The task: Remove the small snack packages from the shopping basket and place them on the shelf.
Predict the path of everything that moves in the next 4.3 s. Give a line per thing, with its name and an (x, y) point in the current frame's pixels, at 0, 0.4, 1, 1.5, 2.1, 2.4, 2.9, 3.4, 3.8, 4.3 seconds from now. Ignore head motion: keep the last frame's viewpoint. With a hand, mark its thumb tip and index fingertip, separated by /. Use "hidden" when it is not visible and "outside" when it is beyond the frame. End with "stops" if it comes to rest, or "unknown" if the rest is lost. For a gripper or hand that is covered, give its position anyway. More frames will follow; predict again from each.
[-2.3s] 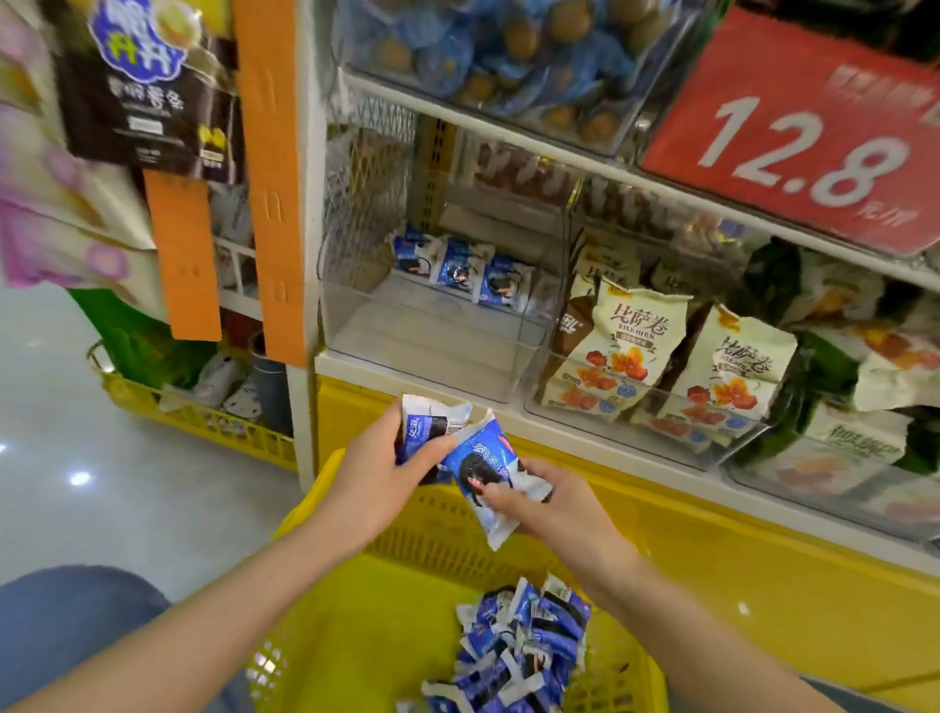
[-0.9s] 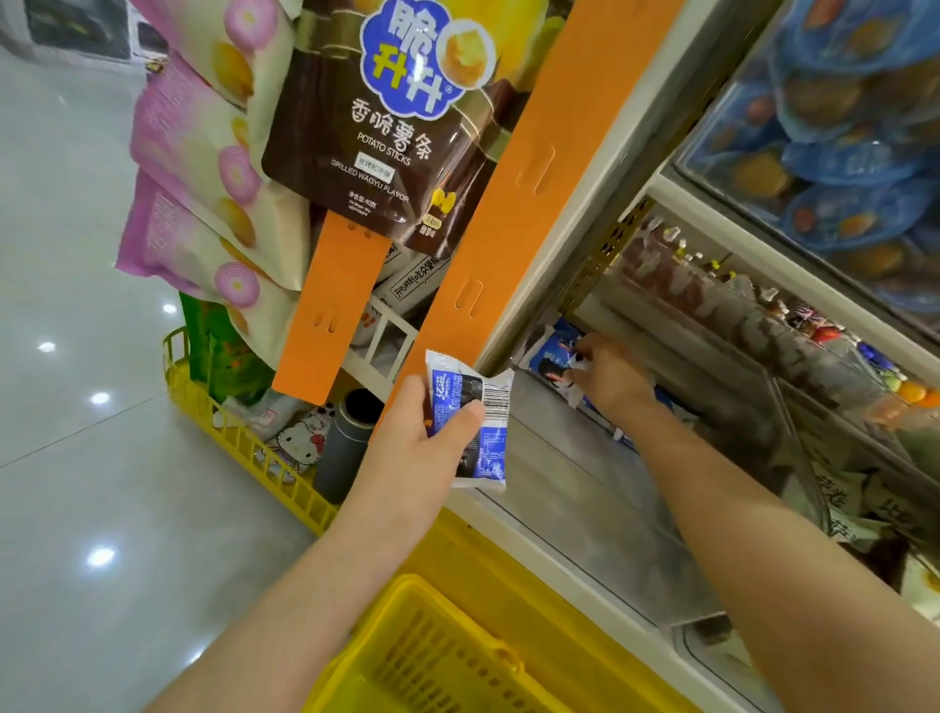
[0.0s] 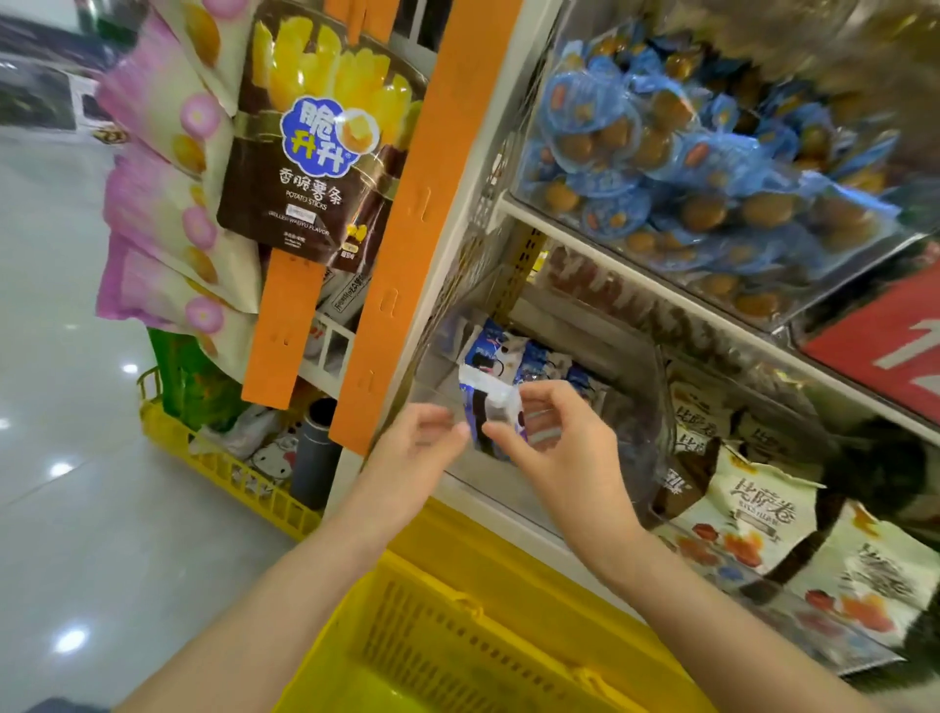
yellow shopping basket: (455, 654) (455, 654) (455, 654) (455, 654) (455, 654) (455, 654) (455, 654) (455, 654) outside outside
blue and white cookie packet: (492, 409) (473, 433) (496, 421) (515, 489) (546, 380) (536, 383) stops
left hand: (472, 420)/(463, 408) (463, 420)/(478, 402) (485, 442)/(480, 421) (519, 467)/(520, 425) (498, 409)/(490, 424) (495, 405)/(489, 424) (493, 410)/(485, 417) (467, 546)/(466, 529) (314, 641)/(302, 642) (318, 640)/(308, 631)
right hand: (485, 424)/(508, 391) (492, 466)/(505, 409) (492, 462)/(490, 438) (509, 498)/(509, 461) (543, 381)/(555, 373) (535, 384)/(542, 370) (529, 369)/(530, 360) (569, 633)/(560, 605) outside outside

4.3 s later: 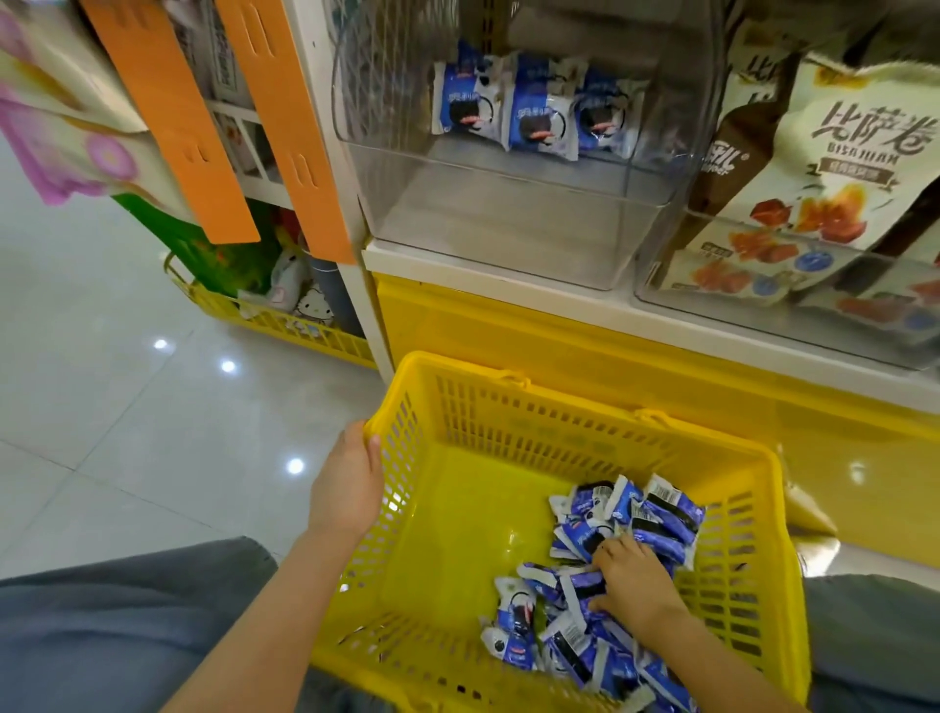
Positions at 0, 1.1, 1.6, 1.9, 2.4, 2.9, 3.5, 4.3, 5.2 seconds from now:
yellow shopping basket: (558, 544) (496, 420) stops
blue and white cookie packet: hidden (519, 572) (530, 592) (551, 539) (486, 366) (383, 210) (328, 146) (402, 168) (445, 231)
blue and white cookie packet: hidden hidden (661, 668) (619, 571) (546, 454) (528, 91) (592, 125) hidden (595, 137)
left hand: (374, 433)/(369, 428) (529, 542)/(529, 536) (545, 558)/(512, 530) (596, 535)/(555, 497) (524, 371)/(506, 354) (398, 188)/(388, 149) (338, 132)/(318, 105) (399, 176)/(396, 128) (431, 212)/(428, 179)
right hand: (582, 591)/(588, 548) (611, 653)/(648, 591) (637, 613)/(665, 632) (620, 508)/(629, 541) (540, 474)/(541, 439) (530, 100)/(546, 81) (601, 130)/(618, 100) (406, 89)/(401, 93) (454, 202)/(459, 132)

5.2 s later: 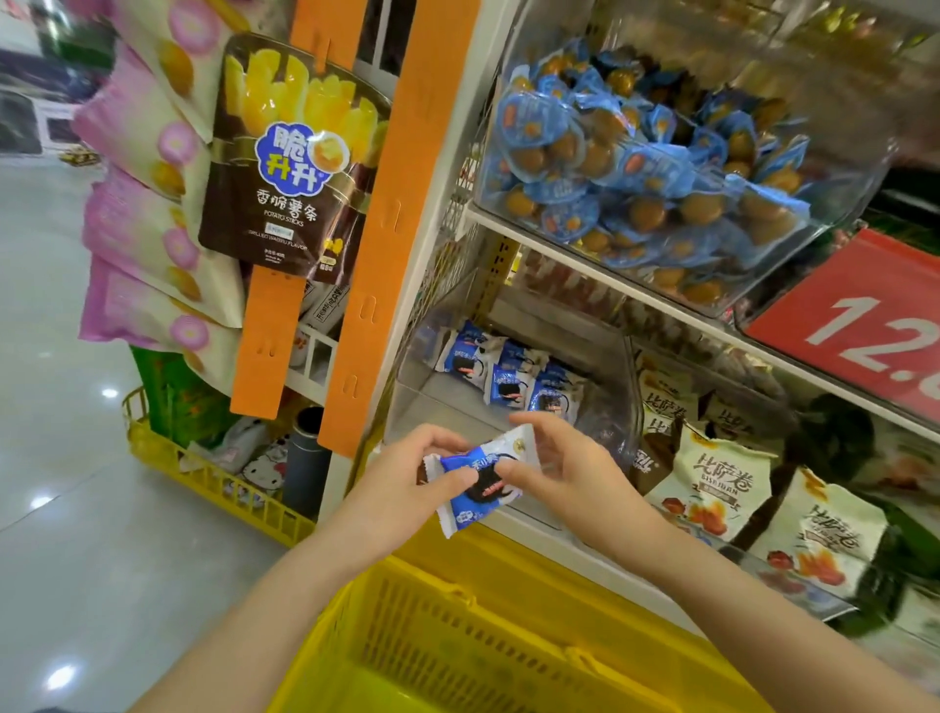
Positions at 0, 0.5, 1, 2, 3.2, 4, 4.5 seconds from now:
yellow shopping basket: (470, 654) (470, 654) (470, 654) (470, 654) outside (437, 672) (437, 672)
blue and white cookie packet: (483, 478) (530, 372) (464, 364) stops
left hand: (473, 461)/(475, 439) (463, 391)/(468, 372) (461, 398)/(460, 417) (468, 498)/(474, 478) (300, 680)/(293, 648) outside outside
right hand: (492, 460)/(497, 412) (531, 366)/(546, 358) (464, 363)/(479, 351) (529, 534)/(527, 493) outside outside outside

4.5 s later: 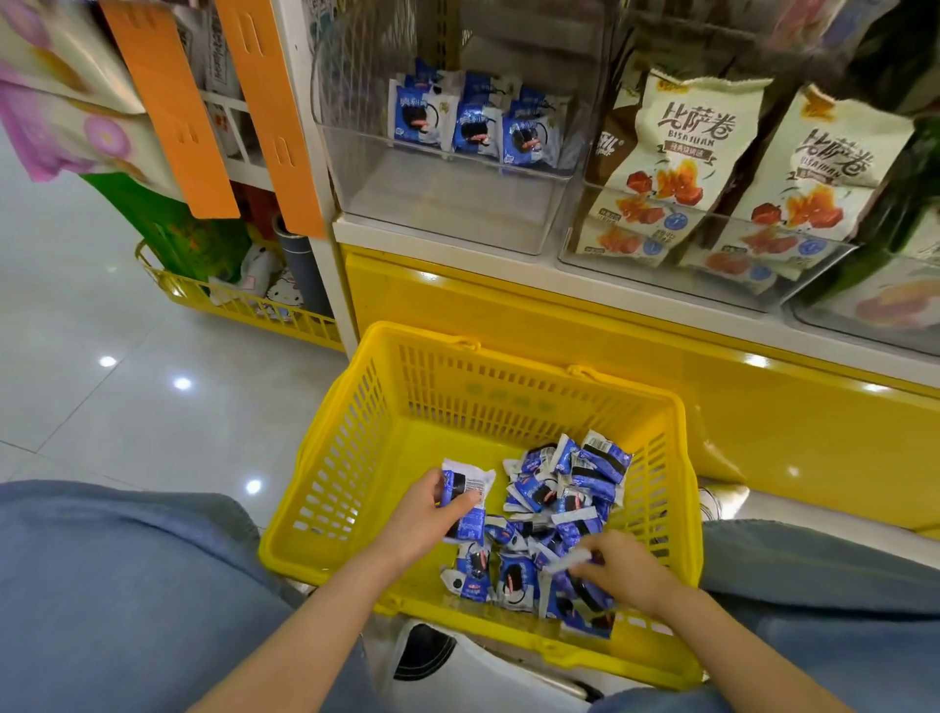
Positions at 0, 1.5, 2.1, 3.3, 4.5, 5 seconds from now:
blue and white cookie packet: (464, 500) (407, 229) (277, 141) (355, 146) (465, 66) (481, 134)
blue and white cookie packet: (576, 576) (463, 255) (431, 119) (416, 124) stops
left hand: (478, 486)/(470, 480) (444, 244)/(430, 224) (286, 121)/(270, 98) (352, 148)/(352, 126) (385, 100)/(384, 67) (398, 124)/(407, 161)
right hand: (568, 563)/(574, 574) (456, 258)/(461, 246) (425, 116)/(450, 106) (353, 109)/(345, 112) (467, 48)/(478, 21) (477, 133)/(483, 114)

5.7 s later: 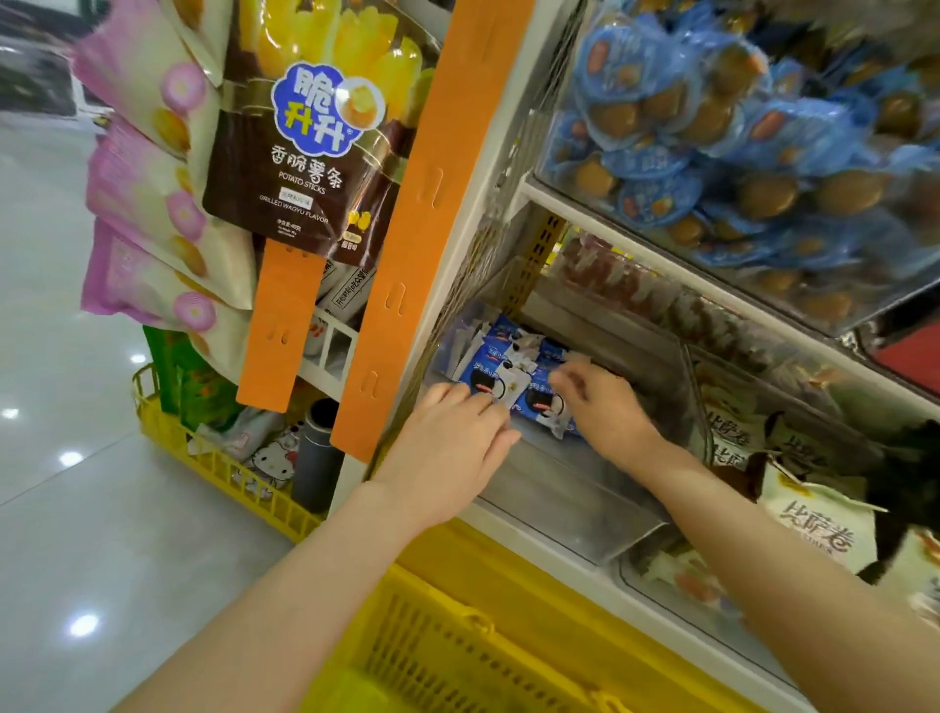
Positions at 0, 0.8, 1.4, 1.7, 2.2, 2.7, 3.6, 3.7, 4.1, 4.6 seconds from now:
yellow shopping basket: (463, 662) outside outside outside outside stops
blue and white cookie packet: hidden hidden hidden hidden outside outside outside outside (463, 592) (456, 471)
blue and white cookie packet: hidden hidden hidden hidden hidden outside outside outside (581, 626) (607, 392)
left hand: (520, 420)/(509, 421) (316, 683)/(310, 648) (287, 709)/(275, 695) outside/(283, 687) outside outside outside outside (491, 587)/(486, 553) (472, 460)/(465, 429)
right hand: (551, 372)/(549, 376) outside outside outside outside outside outside outside (585, 640)/(583, 633) (614, 392)/(623, 378)

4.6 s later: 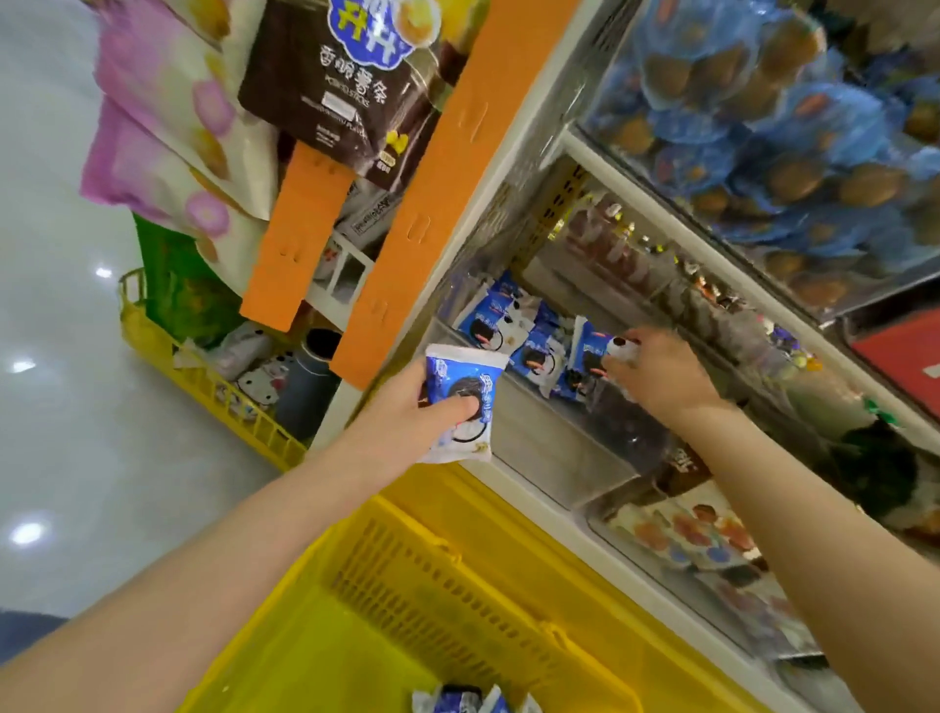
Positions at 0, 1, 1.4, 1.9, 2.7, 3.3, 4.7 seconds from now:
yellow shopping basket: (411, 632) (411, 632) (411, 632) (411, 632) (411, 632) (411, 632) outside
blue and white cookie packet: (461, 401) (461, 375) (497, 389) (528, 439) (491, 330) (486, 318) (491, 336)
blue and white cookie packet: (599, 357) (575, 386) stops
left hand: (478, 393)/(474, 364) (475, 367)/(466, 340) (504, 388)/(497, 363) (528, 421)/(518, 415) (511, 359)/(494, 366) (510, 360)/(501, 362) (286, 576)/(270, 600)
right hand: (608, 356)/(617, 345) (580, 372)/(593, 355) (507, 358)/(521, 335) (537, 440)/(538, 406) (487, 331)/(497, 314) (487, 323)/(495, 304) outside

